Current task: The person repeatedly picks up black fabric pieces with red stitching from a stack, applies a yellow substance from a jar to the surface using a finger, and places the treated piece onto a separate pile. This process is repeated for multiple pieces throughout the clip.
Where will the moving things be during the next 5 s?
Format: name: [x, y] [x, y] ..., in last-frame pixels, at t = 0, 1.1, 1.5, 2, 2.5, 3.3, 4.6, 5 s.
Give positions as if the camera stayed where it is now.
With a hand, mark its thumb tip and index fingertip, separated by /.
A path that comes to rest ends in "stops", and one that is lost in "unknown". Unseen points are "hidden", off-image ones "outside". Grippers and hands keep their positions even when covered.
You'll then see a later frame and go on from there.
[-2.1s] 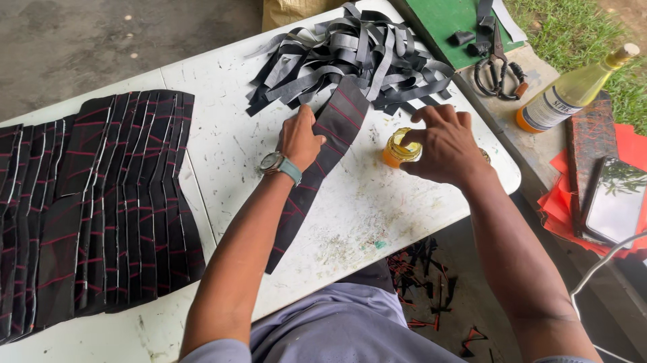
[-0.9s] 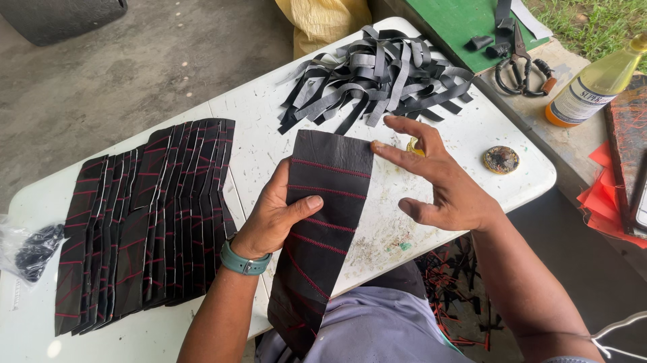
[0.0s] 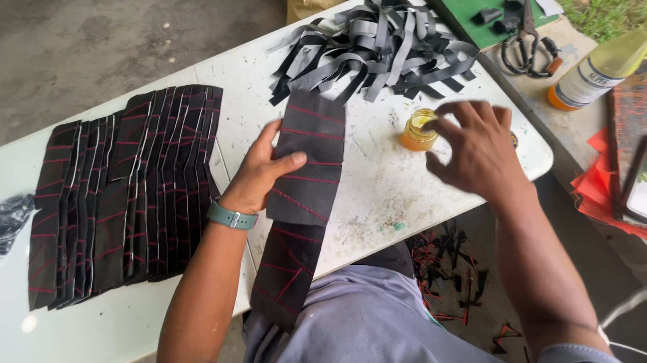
black fabric piece with red stitching: [301, 207] [320, 187] [316, 190] [316, 191] [316, 194] [309, 187] [325, 188] [323, 189]
left hand: [303, 162]/[300, 128] [319, 171]/[310, 141] [315, 172]/[306, 143] [313, 167]/[303, 137] [313, 167]/[304, 140] [311, 220]/[273, 194] [310, 223]/[297, 188] [311, 221]/[297, 186]
right hand: [427, 158]/[425, 131] [390, 202]/[361, 136] [390, 190]/[361, 147] [378, 221]/[348, 178] [385, 224]/[353, 207] [421, 150]/[423, 124] [389, 209]/[357, 169] [375, 211]/[348, 165]

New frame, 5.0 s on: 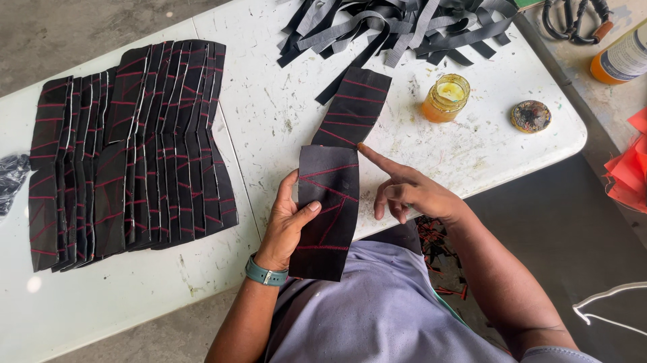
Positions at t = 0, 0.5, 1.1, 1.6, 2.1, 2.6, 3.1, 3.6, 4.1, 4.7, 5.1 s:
black fabric piece with red stitching: [335, 169] [330, 167] [326, 165] [332, 163] [328, 162] [329, 175] [334, 186] [152, 186] [4, 78] [80, 173] [80, 175]
left hand: [320, 204]/[306, 165] [319, 200]/[304, 163] [317, 187]/[298, 151] [321, 183]/[304, 146] [319, 182]/[301, 146] [317, 193]/[301, 155] [321, 207]/[306, 165] [120, 209]/[64, 136] outside [88, 177]/[77, 157] [91, 188]/[74, 166]
right hand: [392, 198]/[364, 144] [387, 219]/[361, 168] [389, 268]/[347, 235] [400, 262]/[362, 245] [397, 274]/[357, 259] [394, 242]/[363, 223] [390, 178]/[365, 151] [412, 185]/[415, 138] [406, 186]/[414, 130] [410, 189]/[414, 133] [404, 199]/[406, 146]

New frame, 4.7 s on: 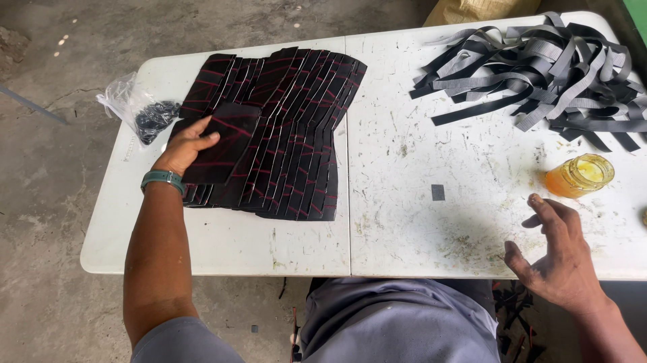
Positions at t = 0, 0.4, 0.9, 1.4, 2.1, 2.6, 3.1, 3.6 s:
black fabric piece with red stitching: [217, 129] [217, 131] [196, 119] [229, 106] [229, 106] [229, 106] hidden hidden
small gray square fabric scrap: [438, 192] [438, 192] [438, 192] [438, 192] [493, 247] hidden hidden hidden
left hand: [220, 134]/[214, 115] [218, 144]/[209, 122] [223, 155]/[194, 131] [420, 209]/[415, 177] [486, 283]/[488, 228] [450, 296]/[466, 249] [491, 294]/[497, 229] [419, 291]/[430, 246]
right hand: [509, 248]/[536, 196] [498, 255]/[520, 205] [487, 254]/[505, 209] [497, 245]/[525, 213] [513, 246]/[551, 217] [542, 250]/[577, 228] [537, 240]/[565, 209] [553, 253]/[584, 225]

